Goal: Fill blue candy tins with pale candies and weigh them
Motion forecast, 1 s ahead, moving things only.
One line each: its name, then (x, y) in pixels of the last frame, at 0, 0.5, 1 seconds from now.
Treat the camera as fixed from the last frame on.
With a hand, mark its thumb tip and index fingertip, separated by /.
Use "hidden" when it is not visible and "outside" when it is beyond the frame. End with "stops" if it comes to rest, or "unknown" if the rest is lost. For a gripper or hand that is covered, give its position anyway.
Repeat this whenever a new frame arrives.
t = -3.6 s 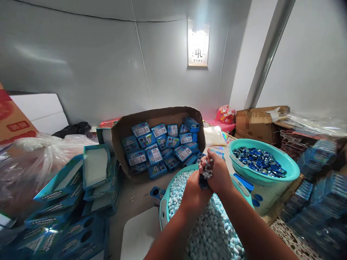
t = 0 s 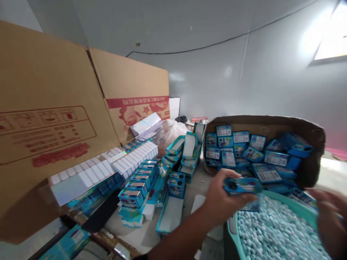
blue candy tin: (243, 192) (207, 197) (213, 205)
left hand: (259, 201)/(239, 180) (210, 197)/(198, 195) (198, 190)/(193, 192)

